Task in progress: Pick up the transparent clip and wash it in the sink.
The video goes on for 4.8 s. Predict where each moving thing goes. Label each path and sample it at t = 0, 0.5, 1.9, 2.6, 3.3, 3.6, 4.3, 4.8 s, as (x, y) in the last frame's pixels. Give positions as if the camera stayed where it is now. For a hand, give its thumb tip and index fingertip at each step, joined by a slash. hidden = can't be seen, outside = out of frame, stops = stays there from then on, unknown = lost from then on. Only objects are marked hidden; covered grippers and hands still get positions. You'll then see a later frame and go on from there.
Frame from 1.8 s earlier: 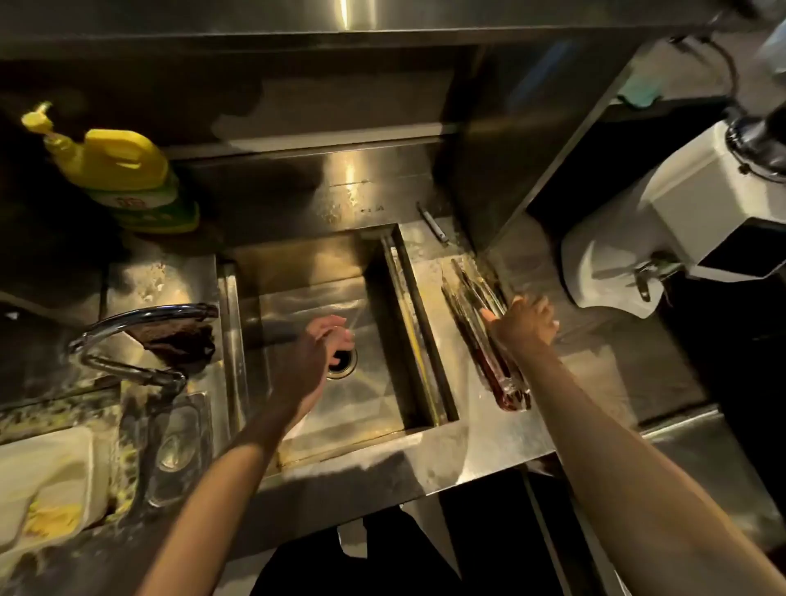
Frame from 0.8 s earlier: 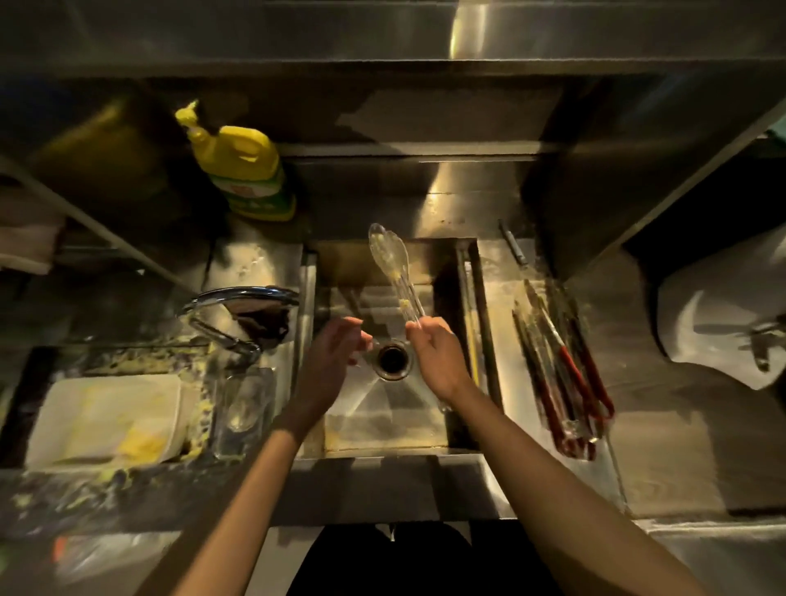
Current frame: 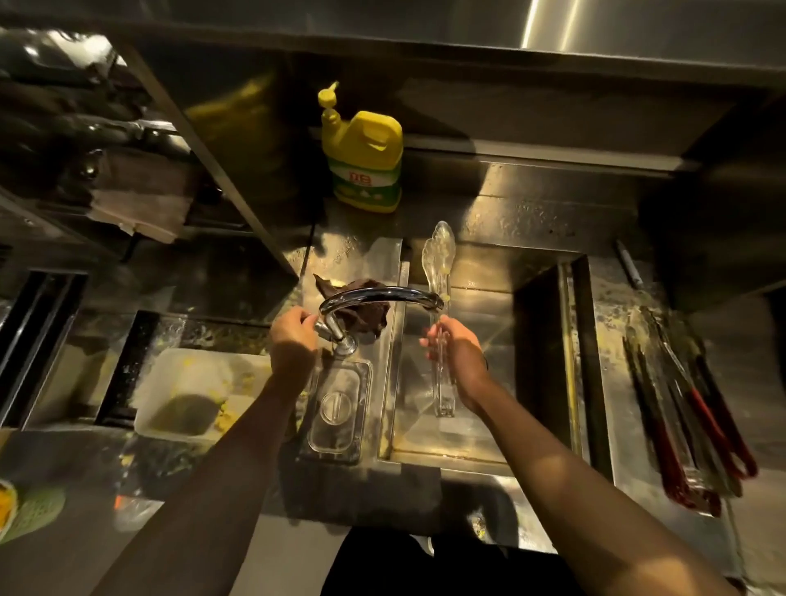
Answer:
transparent plastic tongs: (441, 317) (469, 336) (465, 361) (465, 349) (462, 348) (453, 340) (466, 346) (466, 348)
dark brown cloth: (359, 310) (359, 310) (440, 355) (444, 345) (443, 330) (438, 317) (429, 318) (423, 320)
left hand: (308, 321)/(314, 330) (390, 376)/(392, 375) (434, 315)/(428, 326) (450, 302)/(442, 316) (467, 308)/(461, 319) (438, 295)/(440, 302) (447, 310)/(435, 314) (417, 303)/(431, 305)
right hand: (442, 319)/(428, 334) (469, 346)/(458, 363) (469, 370)/(474, 399) (468, 357)/(482, 385) (465, 352)/(467, 381) (463, 343)/(468, 380) (478, 351)/(490, 380) (481, 352)/(489, 383)

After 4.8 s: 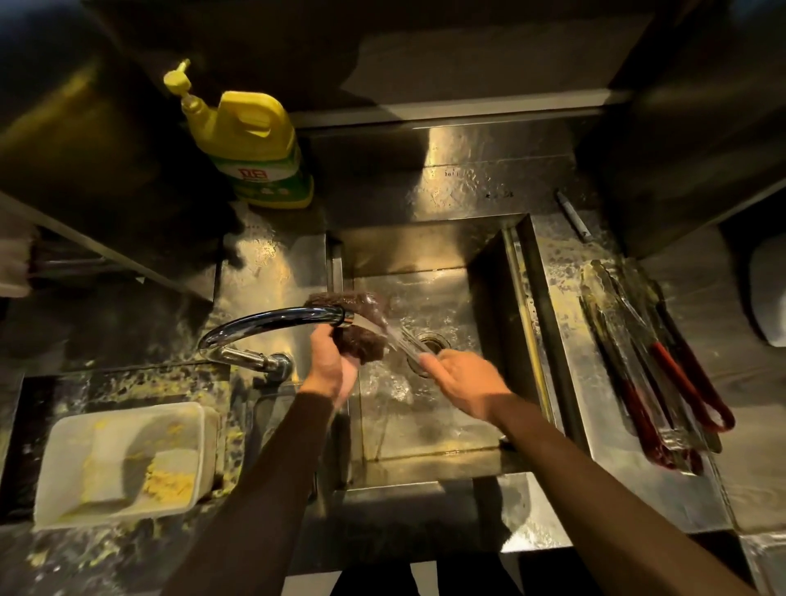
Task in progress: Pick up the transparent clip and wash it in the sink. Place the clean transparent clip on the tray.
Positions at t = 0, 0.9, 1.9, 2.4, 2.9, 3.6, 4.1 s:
transparent plastic tongs: (408, 348) (410, 346) (480, 317) (612, 279) outside hidden hidden
dark brown cloth: (356, 326) (364, 345) (417, 352) (498, 319) (735, 375) hidden hidden
left hand: (342, 309)/(358, 308) (373, 322)/(372, 320) (451, 356)/(451, 357) (529, 329)/(519, 313) (768, 395)/outside unknown
right hand: (422, 350)/(441, 382) (419, 358)/(449, 380) (486, 349)/(499, 359) (593, 326)/(591, 328) outside unknown

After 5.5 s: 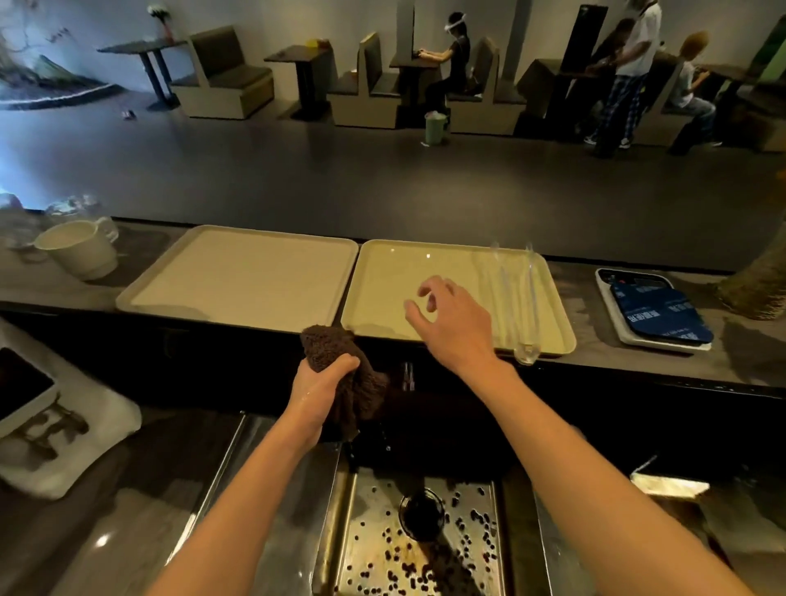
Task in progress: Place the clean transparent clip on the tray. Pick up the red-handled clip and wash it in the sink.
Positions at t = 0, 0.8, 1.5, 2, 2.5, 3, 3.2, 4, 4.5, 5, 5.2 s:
dark brown cloth: (346, 372) outside outside outside outside outside outside outside outside outside outside
left hand: (355, 356)/(354, 350) outside outside outside outside outside outside outside outside outside outside
right hand: (408, 299)/(419, 295) outside outside outside outside outside outside outside outside outside outside

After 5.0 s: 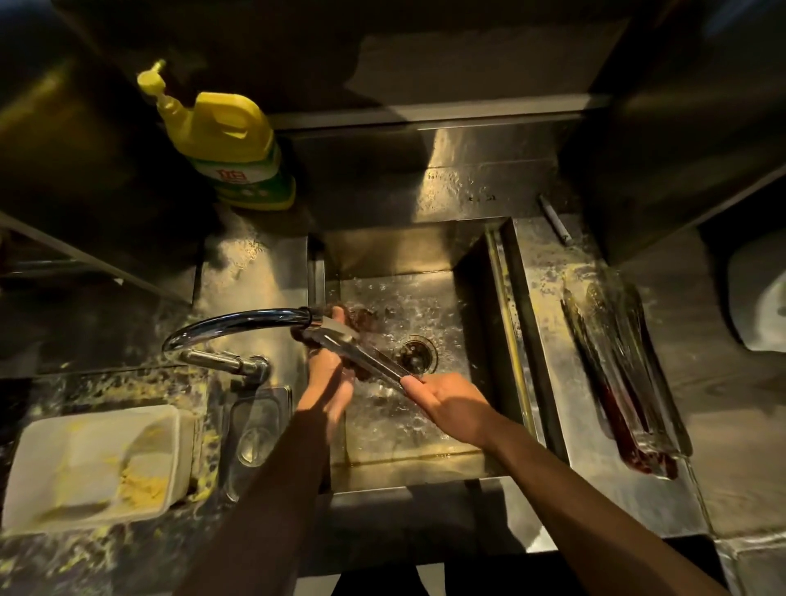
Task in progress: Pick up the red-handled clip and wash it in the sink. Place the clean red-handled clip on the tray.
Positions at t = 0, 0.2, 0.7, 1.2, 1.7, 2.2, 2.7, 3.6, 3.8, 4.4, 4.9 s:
red-handled metal tongs: (387, 367) (380, 342) (415, 361) (413, 362) (413, 359) (460, 332) (542, 322) outside outside hidden hidden
dark brown cloth: (350, 338) (397, 348) (355, 355) (371, 342) (354, 349) (381, 353) (460, 348) outside outside hidden hidden
left hand: (345, 310)/(350, 316) (393, 334)/(399, 336) (348, 346)/(349, 332) (361, 330)/(374, 329) (356, 322)/(350, 326) (413, 342)/(384, 348) (492, 356)/(466, 321) outside outside unknown
right hand: (402, 377)/(422, 409) (395, 349)/(412, 392) (436, 360)/(470, 387) (421, 376)/(447, 407) (420, 366)/(457, 390) (469, 364)/(468, 373) (557, 358)/(547, 353) outside outside unknown

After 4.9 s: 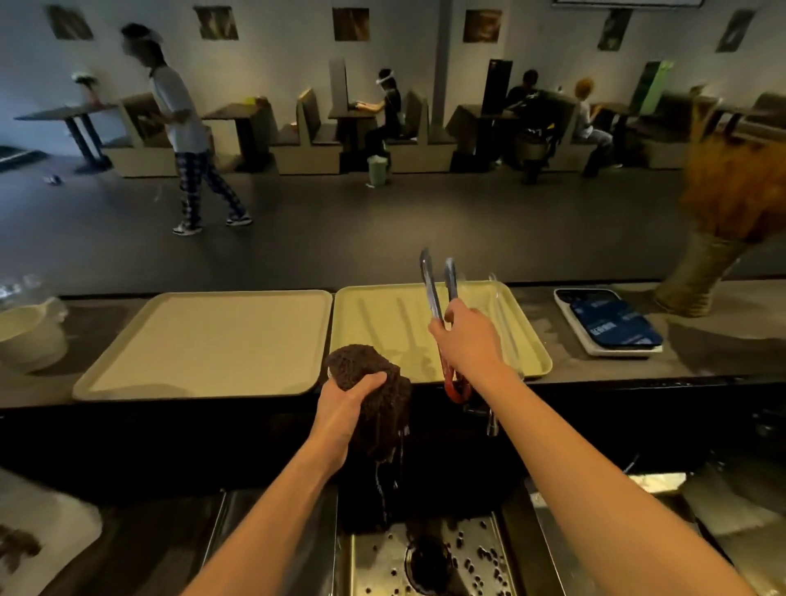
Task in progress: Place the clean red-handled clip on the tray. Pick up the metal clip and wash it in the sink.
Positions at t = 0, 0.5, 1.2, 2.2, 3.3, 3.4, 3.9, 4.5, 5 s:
red-handled metal tongs: (446, 322) (433, 315) (430, 315) hidden hidden hidden hidden hidden hidden
dark brown cloth: (372, 391) (366, 381) (325, 400) outside outside outside hidden hidden hidden
left hand: (386, 373)/(383, 364) (378, 359)/(373, 353) (333, 383)/(333, 378) outside outside outside unknown
right hand: (435, 314)/(447, 320) (425, 312)/(439, 303) (383, 322)/(397, 314) outside outside outside outside unknown

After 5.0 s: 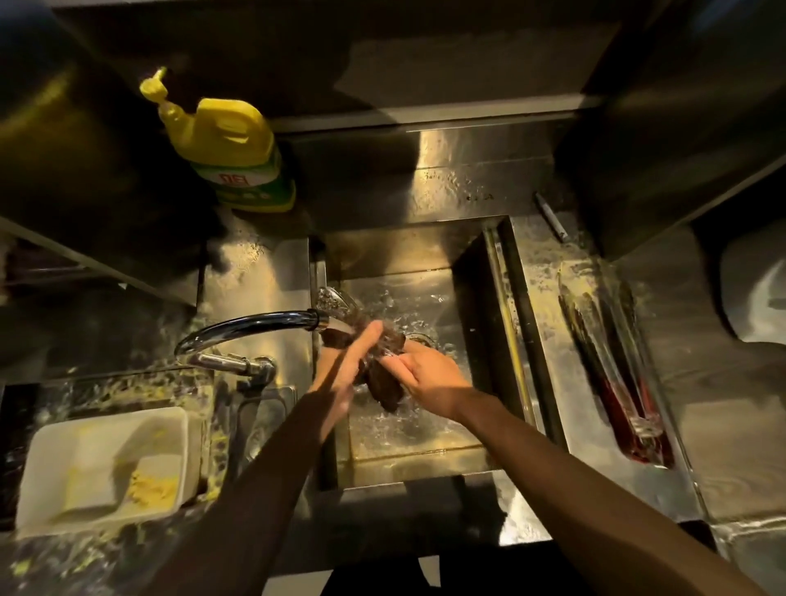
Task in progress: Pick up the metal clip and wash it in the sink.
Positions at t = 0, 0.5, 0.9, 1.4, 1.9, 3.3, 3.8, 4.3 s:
perforated all-metal tongs: (375, 348) (391, 348) (407, 352) (380, 339) (393, 338) (440, 333) (451, 323) (503, 301)
dark brown cloth: (378, 369) (350, 346) (345, 343) (390, 325) (330, 324) (339, 334) (383, 348) (443, 348)
left hand: (385, 323)/(381, 326) (350, 302)/(344, 311) (360, 305)/(359, 315) (365, 317)/(382, 315) (326, 339)/(330, 339) (355, 324)/(346, 319) (410, 350)/(400, 341) (469, 319)/(440, 306)
right hand: (386, 361)/(394, 380) (407, 359)/(431, 371) (422, 367)/(452, 380) (394, 357)/(412, 391) (415, 351)/(447, 377) (445, 345)/(485, 361) (450, 348)/(459, 363) (518, 330)/(517, 348)

